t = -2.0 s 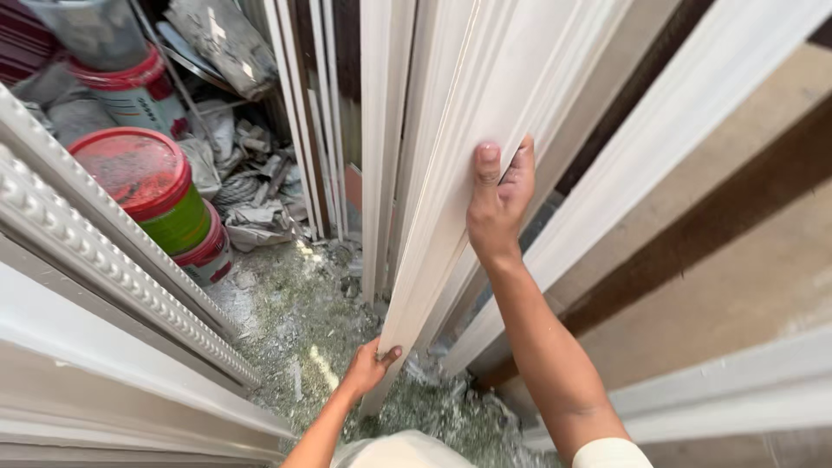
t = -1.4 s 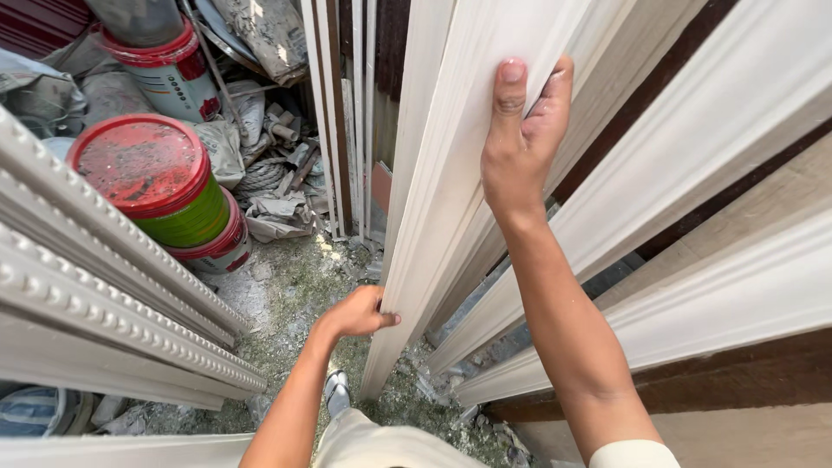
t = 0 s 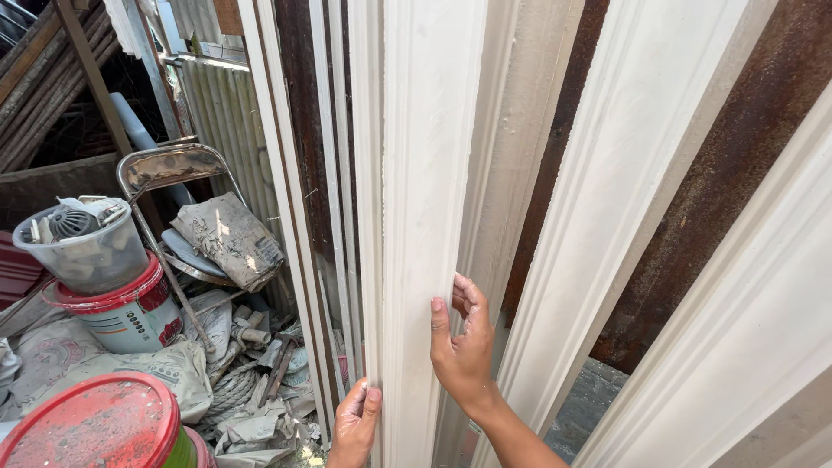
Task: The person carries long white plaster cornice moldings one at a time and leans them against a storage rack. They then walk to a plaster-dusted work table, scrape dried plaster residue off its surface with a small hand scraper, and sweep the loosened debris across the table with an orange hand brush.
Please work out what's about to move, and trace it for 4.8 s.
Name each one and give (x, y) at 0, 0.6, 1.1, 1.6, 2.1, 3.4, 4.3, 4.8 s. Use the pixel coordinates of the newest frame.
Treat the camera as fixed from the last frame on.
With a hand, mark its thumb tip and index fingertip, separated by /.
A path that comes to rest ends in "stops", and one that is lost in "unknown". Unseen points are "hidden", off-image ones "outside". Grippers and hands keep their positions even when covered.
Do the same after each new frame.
wide white plaster cornice: (424, 221) (452, 205) (466, 208) (471, 212) (474, 209) (429, 191) stops
grooved white plaster cornice: (370, 221) (341, 205) (336, 207) (359, 212) (377, 207) (324, 207) (321, 214) (338, 215)
left hand: (377, 392)/(387, 380) (352, 350)/(356, 354) (335, 185)/(339, 211) (364, 206)/(359, 233) (379, 227)/(371, 255) (353, 286)/(358, 285) (353, 290)/(358, 292) (363, 273)/(367, 274)
right hand: (434, 303)/(455, 276) (454, 318)/(476, 289) (467, 314)/(486, 289) (471, 317)/(492, 291) (472, 320)/(492, 296) (349, 133)/(368, 97) (351, 139)/(373, 102) (369, 115)/(384, 80)

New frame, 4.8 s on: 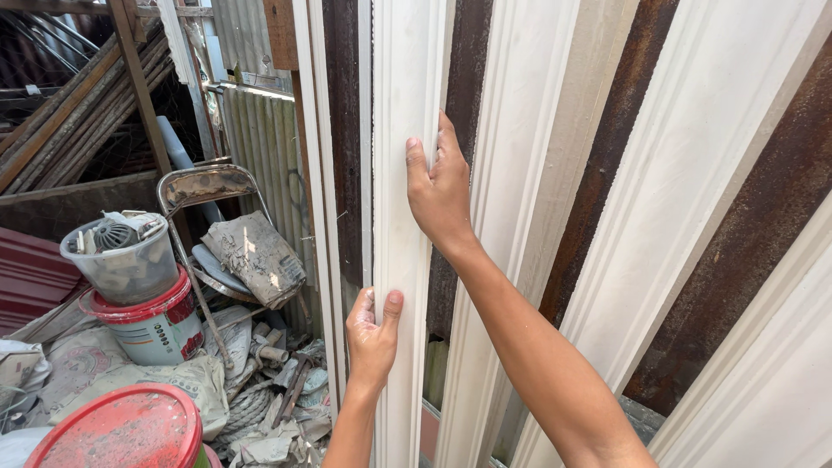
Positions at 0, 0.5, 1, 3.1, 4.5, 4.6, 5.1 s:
grooved white plaster cornice: (402, 234) (388, 235) (377, 240) hidden hidden hidden hidden
left hand: (397, 293)/(399, 294) (384, 314)/(387, 314) (375, 313)/(378, 315) outside unknown
right hand: (414, 140)/(428, 108) (397, 162)/(412, 124) (386, 159)/(405, 121) outside unknown

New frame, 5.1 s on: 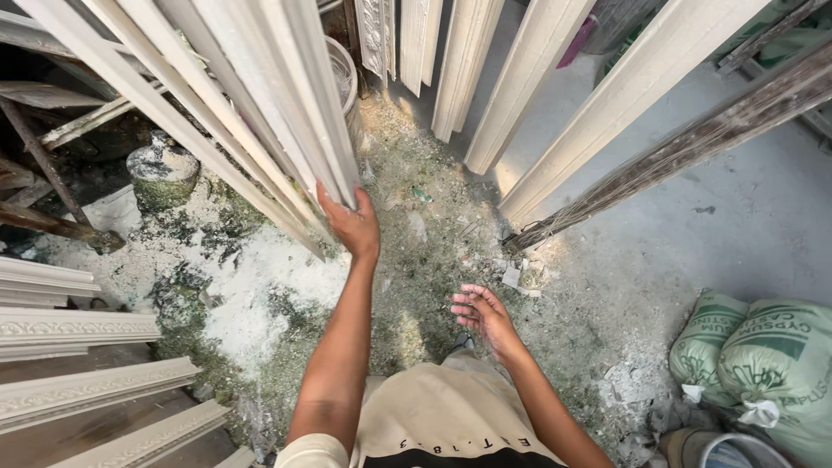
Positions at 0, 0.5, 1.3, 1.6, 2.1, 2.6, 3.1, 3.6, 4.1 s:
left hand: (358, 184)/(316, 177) (363, 208)/(300, 225) (480, 189)/(497, 200) (466, 160)/(464, 153) (371, 135)/(331, 135) (314, 43)/(261, 36) (288, 20)/(230, 5) (164, 36)/(139, 39) (201, 37)/(181, 32)
right hand: (474, 294)/(464, 288) (528, 267)/(516, 265) (492, 199)/(482, 181) (466, 171)/(457, 164) (418, 131)/(407, 135) (375, 83)/(364, 88) outside outside outside

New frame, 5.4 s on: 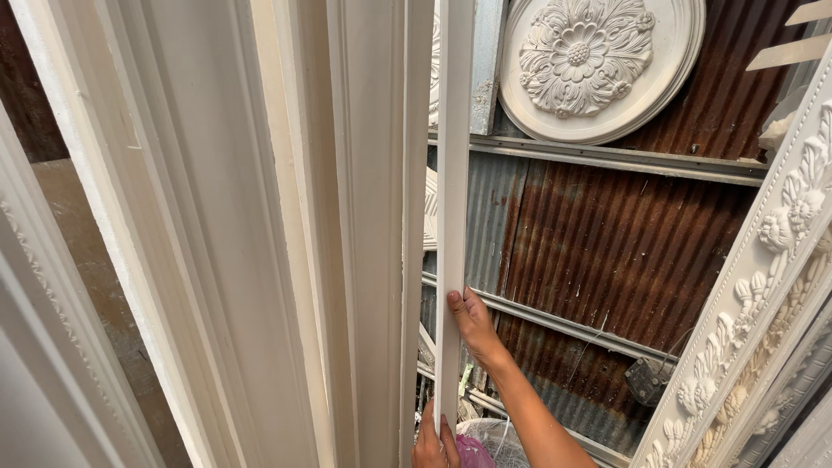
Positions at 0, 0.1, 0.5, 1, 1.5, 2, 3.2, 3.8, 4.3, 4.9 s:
thin white plaster strip: (451, 214) (448, 220) (435, 259) (421, 238) hidden hidden hidden hidden hidden hidden
narrow coved plaster cornice: (376, 221) (376, 221) (376, 221) (384, 270) (399, 224) (436, 222) (454, 224) (449, 247) (373, 392) (373, 392)
left hand: (441, 416)/(432, 390) (438, 423)/(427, 395) (396, 404)/(353, 389) (384, 410)/(366, 390) (404, 425)/(371, 405) (423, 415)/(398, 380) (442, 408)/(420, 380) (440, 391)/(414, 359) (418, 411)/(400, 381) outside
right hand: (452, 295)/(438, 294) (451, 303)/(436, 302) (441, 304)/(440, 291) (428, 281)/(426, 255) (415, 203)/(402, 189) (460, 124)/(443, 113) (464, 158)/(447, 152) (458, 186)/(461, 165) (446, 439)/(448, 417) outside

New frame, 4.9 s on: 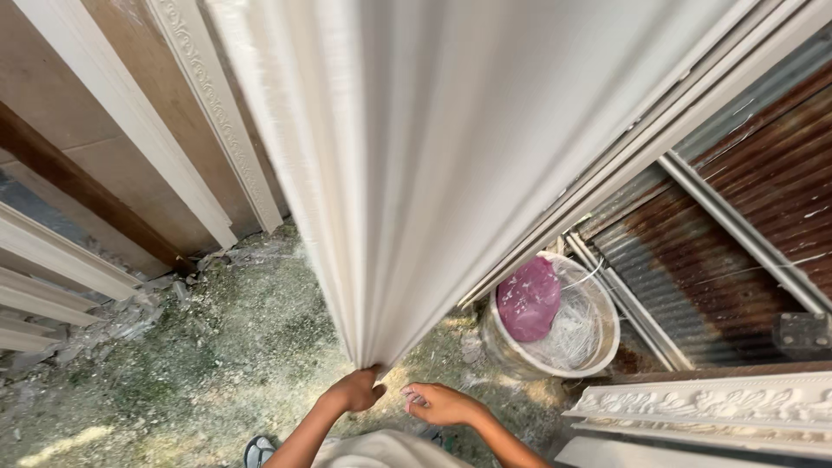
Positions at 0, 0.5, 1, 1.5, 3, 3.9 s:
narrow coved plaster cornice: (624, 162) (624, 162) (624, 162) (624, 162) (824, 53) (740, 65)
left hand: (384, 389)/(381, 371) (264, 336)/(270, 312) (340, 235)/(349, 223) (489, 233)/(504, 226) (507, 207)/(535, 178) (516, 199)/(549, 170)
right hand: (408, 411)/(407, 396) (305, 334)/(297, 324) (316, 286)/(347, 270) (355, 321)/(377, 320) outside (612, 57)/(681, 42)

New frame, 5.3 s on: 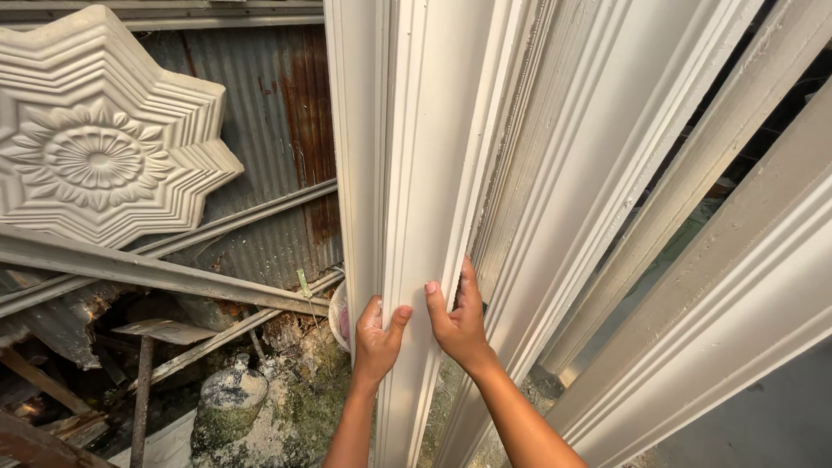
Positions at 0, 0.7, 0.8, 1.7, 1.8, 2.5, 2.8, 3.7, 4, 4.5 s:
coved white plaster cornice: (433, 195) (426, 140) (411, 138) (380, 167) (379, 174) (348, 244) (350, 230) (348, 143) (348, 143) hidden
coved white plaster cornice: (585, 182) (585, 182) (585, 182) (585, 182) (585, 182) (585, 182) (428, 216) (459, 143) (416, 160) (345, 145)
left hand: (407, 306)/(405, 305) (395, 285)/(397, 284) (386, 279)/(388, 283) (368, 265)/(371, 280) (368, 266)/(367, 282) (356, 189)/(361, 199) (358, 221)/(345, 215) (412, 336)/(404, 322) (403, 334)/(398, 323) (378, 328)/(377, 318)
right hand: (432, 286)/(448, 249) (422, 197)/(445, 143) (408, 190)/(436, 136) (391, 158)/(413, 104) (390, 163)/(415, 112) (444, 210)/(496, 170) (441, 200)/(467, 175) (493, 58)/outside (461, 4)/outside outside

